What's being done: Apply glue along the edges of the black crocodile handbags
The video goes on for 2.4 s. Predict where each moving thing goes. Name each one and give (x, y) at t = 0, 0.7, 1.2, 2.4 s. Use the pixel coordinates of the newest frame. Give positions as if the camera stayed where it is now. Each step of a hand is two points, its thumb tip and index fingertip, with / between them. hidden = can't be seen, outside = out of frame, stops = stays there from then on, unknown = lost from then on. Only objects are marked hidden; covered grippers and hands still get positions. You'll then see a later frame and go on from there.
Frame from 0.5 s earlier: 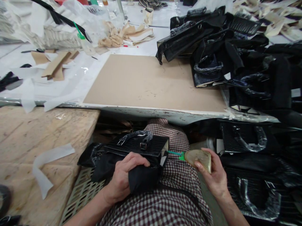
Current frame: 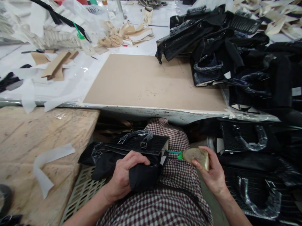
yellowish glue bottle with green nozzle: (194, 158) (196, 159) (196, 168) (197, 159)
left hand: (143, 170)/(149, 166) (143, 172)/(148, 168) (143, 170)/(148, 167) (143, 164)/(147, 163)
right hand: (194, 160)/(199, 150) (195, 161)/(200, 151) (195, 166)/(196, 157) (196, 161)/(202, 153)

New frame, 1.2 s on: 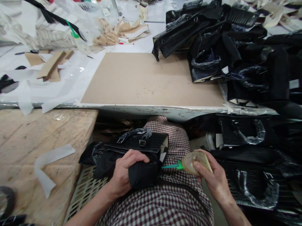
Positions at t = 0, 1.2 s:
yellowish glue bottle with green nozzle: (195, 163) (196, 155)
right hand: (194, 161)/(196, 152) (196, 156)/(201, 148)

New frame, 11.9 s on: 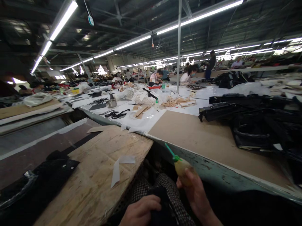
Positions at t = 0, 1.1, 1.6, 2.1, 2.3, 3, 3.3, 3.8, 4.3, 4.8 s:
yellowish glue bottle with green nozzle: (183, 170) (240, 212) (234, 213) (222, 203) (221, 204) (218, 185) (213, 185) (218, 188) (222, 204) (220, 205)
right hand: (186, 170)/(182, 169) (238, 207)/(233, 192) (228, 206)/(226, 193) (217, 203)/(216, 188) (216, 199)/(217, 189) (211, 194)/(206, 175) (208, 196)/(203, 177) (213, 198)/(207, 178) (217, 201)/(218, 192) (214, 201)/(217, 195)

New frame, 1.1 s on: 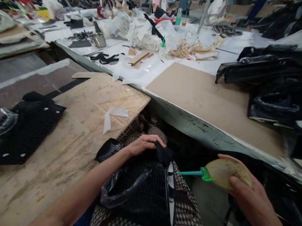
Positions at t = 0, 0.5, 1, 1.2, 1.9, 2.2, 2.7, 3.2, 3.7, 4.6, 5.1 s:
black crocodile handbag: (138, 187) (141, 194) (139, 193) (139, 194) (139, 191) (137, 193) (137, 192) (141, 191) (142, 188) stops
yellowish glue bottle with green nozzle: (226, 174) (218, 174) (210, 166) (209, 166) (218, 154) (212, 154) (216, 157) (209, 164) (205, 163) (207, 168) (209, 172)
left hand: (159, 147)/(164, 149) (159, 156)/(163, 157) (157, 155)/(162, 155) (156, 156)/(161, 156) (157, 156)/(162, 155) (154, 157)/(160, 156) (154, 157)/(160, 155) (157, 155)/(162, 154) (158, 155)/(163, 155) stops
right hand: (228, 173)/(223, 156) (218, 170)/(215, 156) (206, 166)/(208, 152) (206, 163)/(208, 152) (207, 162)/(205, 141) (203, 163)/(200, 143) (207, 165)/(205, 144) (205, 163)/(207, 153) (202, 161)/(203, 155) (205, 167)/(209, 158) (207, 170)/(208, 160)

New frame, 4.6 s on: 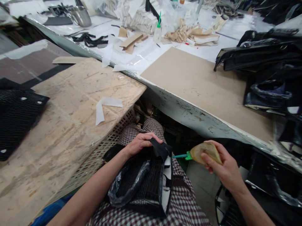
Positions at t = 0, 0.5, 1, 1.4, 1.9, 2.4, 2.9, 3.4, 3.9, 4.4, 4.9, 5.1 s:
black crocodile handbag: (141, 177) (141, 177) (141, 177) (141, 177) (142, 175) (142, 175) (142, 176) (143, 176) (164, 143) (159, 143) (155, 135) (155, 137)
yellowish glue bottle with green nozzle: (204, 154) (205, 157) (206, 166) (204, 156) (205, 162) (207, 169) (209, 167) (212, 171) (268, 175) (241, 170) (230, 153) (225, 156)
left hand: (156, 144)/(161, 144) (156, 145)/(161, 144) (157, 144)/(161, 144) (157, 144)/(162, 143) (157, 144)/(162, 144) (158, 144)/(162, 144) (158, 145)/(162, 144) (159, 145)/(163, 145) (169, 136)/(191, 135) (155, 146)/(167, 149) (160, 132)/(168, 136) (162, 135)/(170, 139)
right hand: (202, 153)/(205, 144) (203, 156)/(204, 146) (204, 163)/(202, 152) (202, 154)/(205, 146) (202, 158)/(202, 149) (206, 165)/(203, 154) (207, 164)/(205, 153) (213, 169)/(207, 157) (286, 174)/(256, 158) (249, 169)/(237, 158) (230, 153)/(232, 143) (223, 156)/(228, 146)

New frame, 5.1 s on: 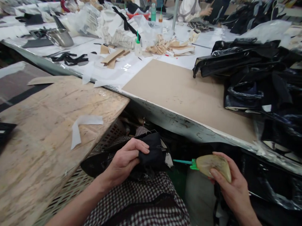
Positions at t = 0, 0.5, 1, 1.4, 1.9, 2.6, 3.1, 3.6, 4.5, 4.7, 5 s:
black crocodile handbag: (132, 158) (132, 162) (129, 169) (131, 168) (131, 167) (131, 168) (132, 170) (132, 181) (133, 180) (134, 180) (135, 179)
yellowish glue bottle with green nozzle: (212, 167) (206, 165) (200, 163) (200, 165) (200, 167) (203, 166) (203, 171) (204, 177) (204, 180) (205, 183) (205, 187)
left hand: (142, 154)/(149, 159) (140, 164)/(147, 171) (138, 173)/(145, 184) (138, 173)/(146, 182) (139, 173)/(146, 183) (139, 173)/(147, 183) (138, 179)/(147, 186) (135, 201)/(149, 207) stops
right hand: (210, 168)/(214, 155) (203, 168)/(208, 153) (198, 167)/(203, 153) (198, 168)/(201, 154) (197, 170)/(199, 156) (200, 169)/(204, 156) (201, 174)/(203, 159) (202, 178)/(206, 166) (202, 176)/(204, 170) (202, 178)/(203, 173) (204, 182)/(203, 177)

